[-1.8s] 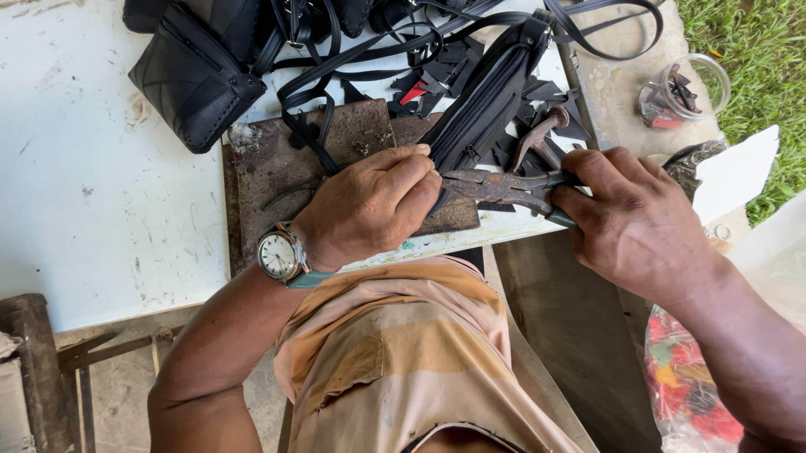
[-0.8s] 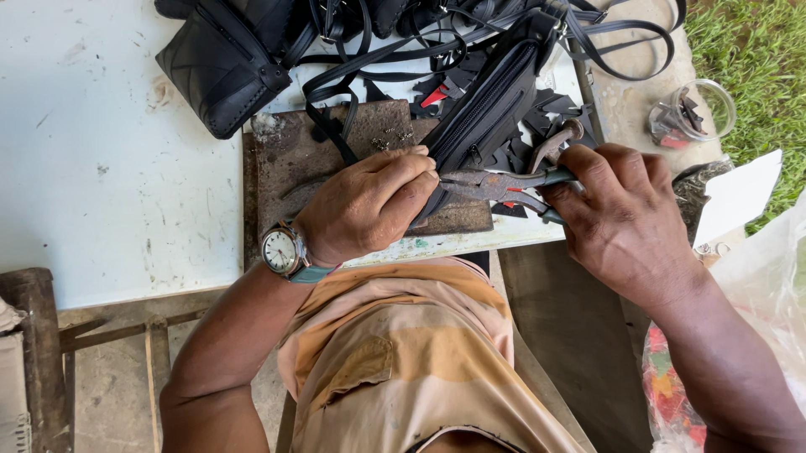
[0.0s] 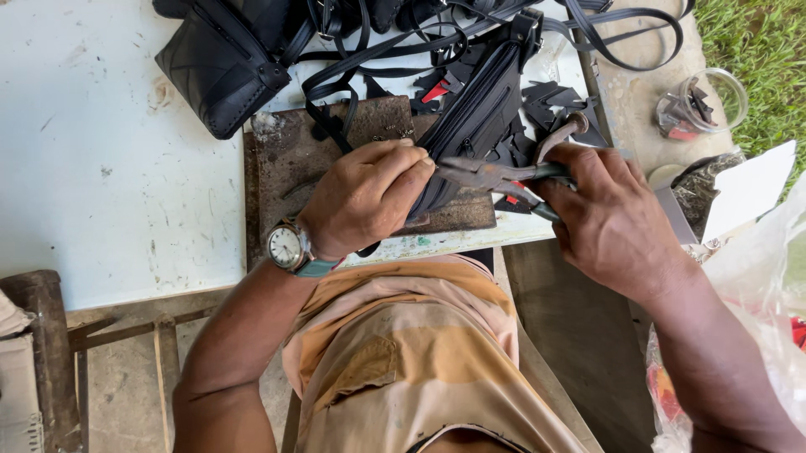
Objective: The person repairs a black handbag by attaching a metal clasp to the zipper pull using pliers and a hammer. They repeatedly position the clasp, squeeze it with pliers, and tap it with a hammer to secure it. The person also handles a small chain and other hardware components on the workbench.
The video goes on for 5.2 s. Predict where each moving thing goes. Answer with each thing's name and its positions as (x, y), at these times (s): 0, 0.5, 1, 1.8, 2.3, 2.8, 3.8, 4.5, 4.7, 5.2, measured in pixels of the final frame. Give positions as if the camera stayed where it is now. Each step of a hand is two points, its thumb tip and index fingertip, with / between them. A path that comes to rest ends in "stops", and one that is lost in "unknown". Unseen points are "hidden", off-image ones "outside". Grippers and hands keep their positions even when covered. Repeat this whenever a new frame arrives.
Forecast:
black leather zippered handbag with strap: (469, 126) (451, 104) (451, 99) (366, 111) (326, 117) (291, 102) (282, 134) (279, 135) (272, 134) (261, 134)
large green-handled pliers: (510, 180) (536, 156) (520, 159) (547, 186) stops
left hand: (425, 178)/(429, 162) (410, 155)/(408, 141) (410, 104)/(409, 93) (316, 151)/(267, 85) (271, 84)/(263, 42) (222, 74)/(221, 35) (211, 99)/(209, 53) (218, 102)/(208, 59) (212, 104)/(199, 57) (202, 107)/(179, 66)
right hand: (565, 213)/(546, 189) (536, 183)/(545, 169) (513, 183)/(523, 149) (426, 116)/(441, 107) (443, 68)/(461, 0) (457, 114)/(453, 32) (382, 137)/(370, 121) (381, 152)/(353, 96) (380, 149)/(373, 137) (376, 148)/(377, 123)

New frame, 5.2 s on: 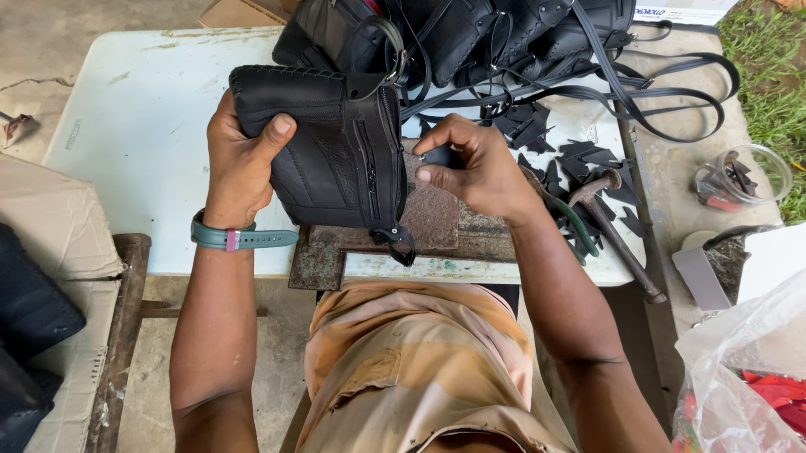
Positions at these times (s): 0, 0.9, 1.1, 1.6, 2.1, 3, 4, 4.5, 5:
black leather zippered handbag with strap: (327, 148) (421, 215) (426, 216) (431, 215) (424, 187) (400, 183) (417, 151) (364, 112) (325, 61)
left hand: (289, 121)/(280, 92) (372, 222)/(365, 173) (392, 203)/(387, 153) (407, 167)/(415, 143) (397, 160)/(385, 131) (344, 146)/(334, 135) (405, 168)/(363, 93) (304, 88)/(282, 60) (254, 19)/outside
right hand: (419, 174)/(423, 154) (444, 164)/(443, 158) (459, 153)/(458, 149) (448, 121)/(441, 80) (450, 82)/(440, 70) (504, 97)/(524, 67) (387, 68)/(403, 45) (514, 45)/(543, 26) (501, 111)/(512, 80)

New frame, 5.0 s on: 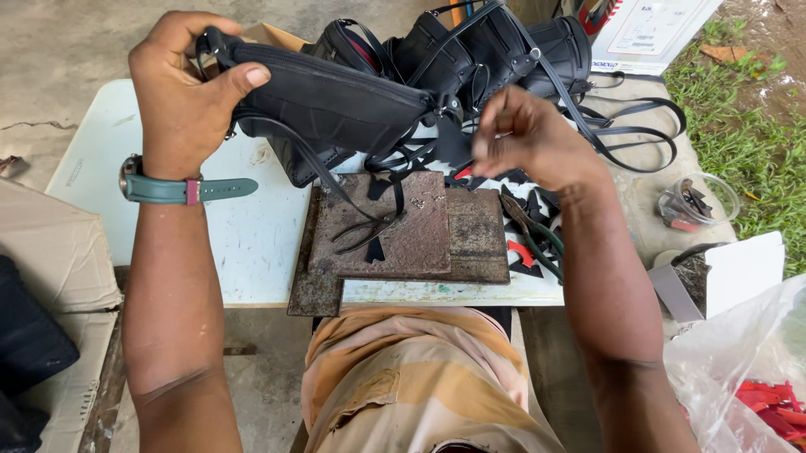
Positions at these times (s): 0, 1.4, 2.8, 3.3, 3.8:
black leather zippered handbag with strap: (327, 103) (371, 136) (286, 134) (336, 114) (381, 112)
left hand: (267, 68)/(230, 31) (380, 131)/(359, 54) (255, 118)/(231, 108) (283, 104)/(292, 101) (336, 116)/(339, 122)
right hand: (483, 146)/(492, 119) (429, 140)/(439, 55) unknown

